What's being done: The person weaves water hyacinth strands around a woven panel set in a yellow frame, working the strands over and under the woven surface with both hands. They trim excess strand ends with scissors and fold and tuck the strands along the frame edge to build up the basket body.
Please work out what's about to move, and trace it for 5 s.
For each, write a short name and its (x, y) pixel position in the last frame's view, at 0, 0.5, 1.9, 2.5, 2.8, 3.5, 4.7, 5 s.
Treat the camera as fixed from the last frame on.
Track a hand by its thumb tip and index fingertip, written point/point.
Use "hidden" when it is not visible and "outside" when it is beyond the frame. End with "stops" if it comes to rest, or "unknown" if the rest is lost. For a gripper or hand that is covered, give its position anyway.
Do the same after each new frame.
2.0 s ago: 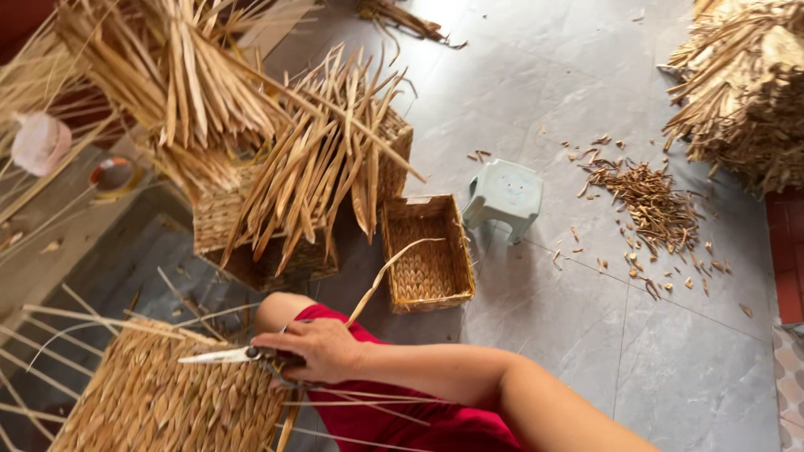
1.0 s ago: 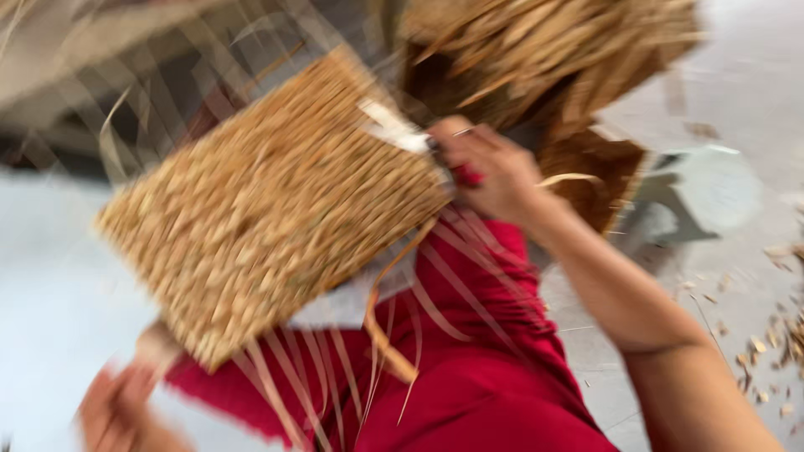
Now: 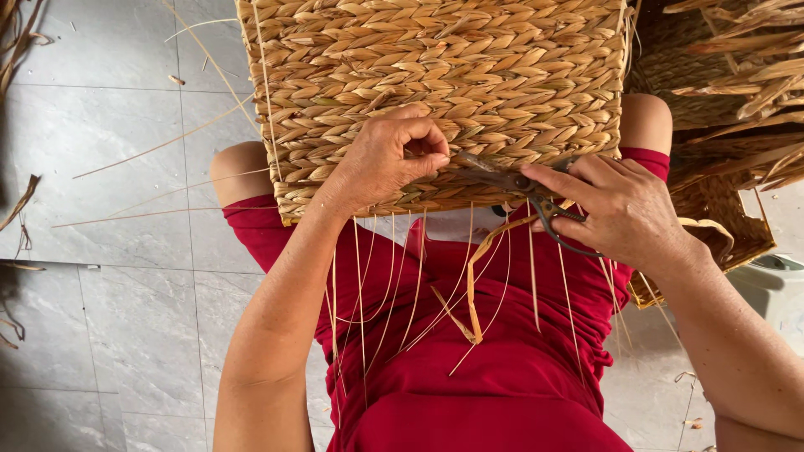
metal scissors: (523, 183) (501, 180) (406, 118) (432, 88) (426, 83) (414, 78) (385, 66) (389, 42)
woven hyacinth panel on yellow frame: (440, 88) (436, 82) (425, 71) (431, 73) (429, 72) (428, 61) stops
left hand: (446, 163)/(441, 156) (450, 140)/(442, 142) (340, 81)/(332, 81) (336, 53)/(322, 39) (350, 45)/(337, 49) (229, 42)/(227, 38) outside outside
right hand: (552, 224)/(526, 167) (535, 222)/(503, 166) (432, 165)/(406, 104) (450, 139)/(438, 72) (453, 132)/(430, 66) (441, 128)/(420, 61) (408, 107)/(387, 51) (411, 95)/(395, 28)

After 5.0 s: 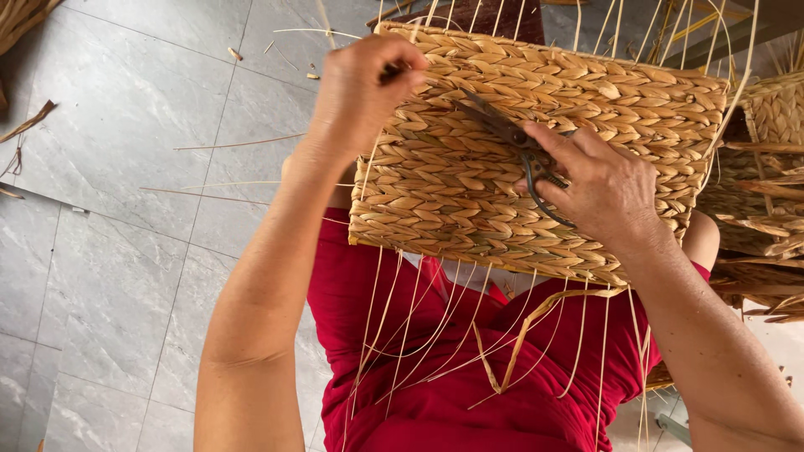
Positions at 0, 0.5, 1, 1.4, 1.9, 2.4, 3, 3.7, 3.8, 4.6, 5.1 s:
metal scissors: (520, 138) (513, 127) (481, 117) (480, 117) (502, 156) (469, 158) (435, 147) (483, 152) (482, 154) (478, 130) (455, 109)
left hand: (418, 69)/(416, 68) (435, 72)/(431, 73) (418, 60)/(413, 63) (386, 17)/(383, 23) (424, 196)/(416, 183) (360, 121)/(359, 116) (365, 116)/(358, 112) (394, 114)/(393, 103) (399, 112)/(396, 105) (361, 65)/(369, 57) (375, 61)/(371, 66)
right hand: (523, 189)/(532, 129) (519, 179)/(523, 117) (490, 172)/(491, 105) (488, 162)/(490, 105) (504, 207)/(513, 145) (482, 207)/(478, 145) (459, 199)/(438, 136) (489, 203)/(494, 146) (490, 204)/(493, 147) (481, 182)/(487, 125) (470, 162)/(465, 97)

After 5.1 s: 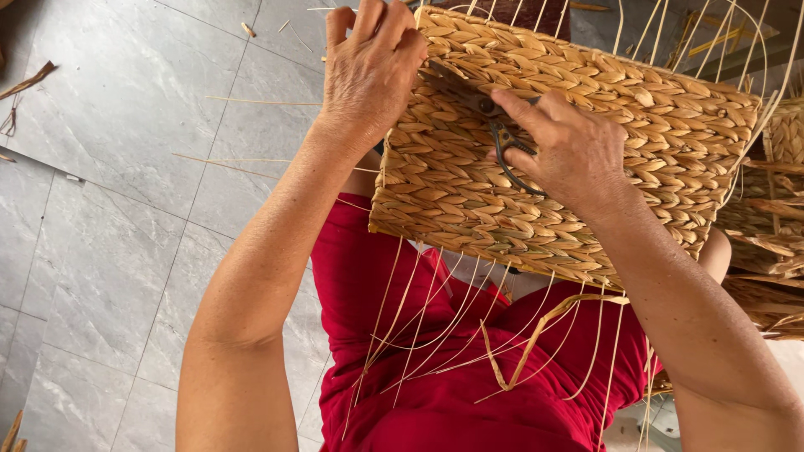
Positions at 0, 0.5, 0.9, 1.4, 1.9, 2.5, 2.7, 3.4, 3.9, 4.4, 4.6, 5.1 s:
metal scissors: (487, 107) (525, 138) (512, 241) (488, 239) (565, 247) (521, 282) (500, 273) (543, 278) (539, 274) (533, 269) (533, 271) (624, 186)
woven hyacinth panel on yellow frame: (563, 148) (561, 150) (566, 162) (570, 163) (567, 153) (569, 167) (568, 171) (573, 162) (574, 159) (564, 157) (565, 156) (578, 151)
right hand: (495, 162)/(499, 95) (518, 181)/(529, 127) (526, 282)/(520, 225) (509, 285)/(495, 224) (554, 296)/(571, 232) (525, 329)/(527, 267) (506, 322)/(504, 257) (546, 321)/(550, 265) (547, 321)/(551, 259) (550, 317)/(544, 255) (553, 318)/(546, 257) (609, 237)/(638, 176)

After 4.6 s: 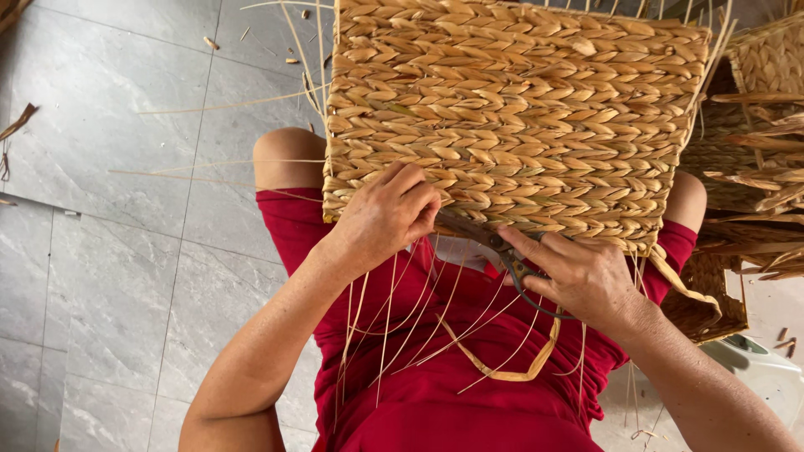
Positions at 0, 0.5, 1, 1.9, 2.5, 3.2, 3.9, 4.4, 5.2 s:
metal scissors: (496, 242) (572, 141) (502, 56) (474, 56) (613, 68) (638, 73) (592, 109) (593, 115) (600, 119)
woven hyacinth panel on yellow frame: (505, 121) (520, 113) (515, 118) (515, 111) (511, 117) (513, 117) (522, 115) stops
left hand: (431, 207)/(426, 201) (399, 54)/(413, 31) (421, 1)/(410, 1) outside outside outside (543, 58)/(536, 54) (538, 18)/(537, 16) (539, 69)/(536, 63)
right hand: (525, 287)/(504, 226) (566, 196)/(583, 129) (508, 113)/(513, 42) (487, 108)/(487, 43) (603, 125)/(632, 57) (621, 125)/(647, 67) (591, 168)/(606, 95) (595, 167)/(607, 102) (601, 179)/(614, 106)

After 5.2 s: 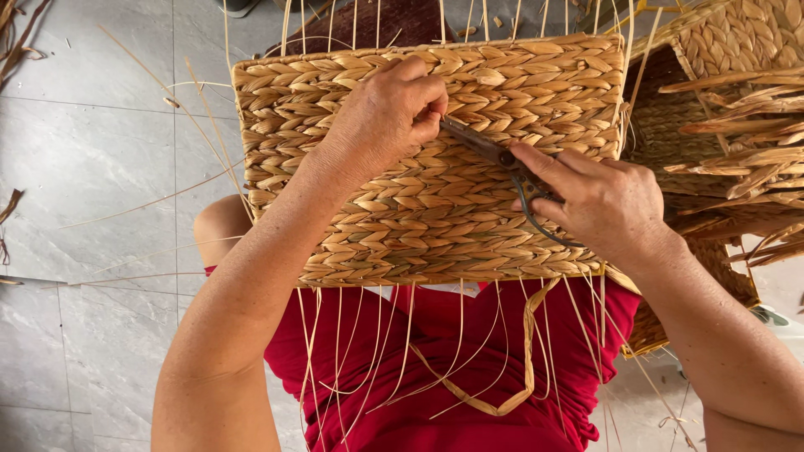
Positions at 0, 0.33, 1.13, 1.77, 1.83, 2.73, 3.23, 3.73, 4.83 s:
metal scissors: (507, 158) (566, 143) (568, 125) (634, 119) (633, 116) (685, 136) (674, 191) (648, 201) (675, 232)
left hand: (436, 116)/(430, 113) (438, 67)/(441, 54) (514, 50)/(502, 56) (583, 29)/(575, 28) (584, 29)/(576, 29) (513, 2)/(512, 11) (600, 90)/(599, 92) (626, 106)/(621, 104) (566, 117)/(558, 108)
right hand: (522, 217)/(517, 145) (564, 188)/(575, 129) (570, 185)/(580, 113) (615, 175)/(650, 107) (615, 172)/(651, 104) (653, 179)/(698, 124) (646, 233)/(688, 178) (645, 251)/(667, 191) (645, 267)/(689, 226)

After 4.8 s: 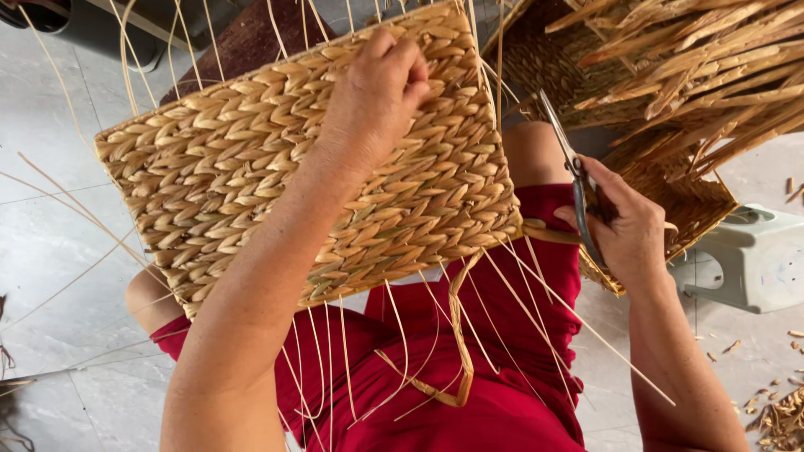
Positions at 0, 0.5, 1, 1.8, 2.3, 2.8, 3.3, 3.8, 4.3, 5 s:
metal scissors: (577, 167) (582, 138) (504, 79) (510, 74) (583, 131) (559, 196) (525, 205) (671, 286) (740, 406) outside
woven hyacinth panel on yellow frame: (314, 166) (330, 181) (328, 181) (320, 188) (328, 185) (343, 168) (348, 163) (117, 160) outside (296, 197)
left hand: (426, 84)/(413, 78) (465, 237)/(465, 216) (459, 270)/(464, 249) (475, 338)/(487, 299) (429, 378)/(453, 356) (155, 310)/(155, 298) (169, 287)/(191, 268) outside unknown
right hand: (559, 210)/(587, 157) (554, 178)/(580, 129) (493, 124)/(510, 77) (493, 118)/(517, 77) (565, 168)/(585, 136) (539, 222)/(557, 193) (514, 236)/(529, 199) (653, 322)/(654, 275) outside/(699, 384) outside

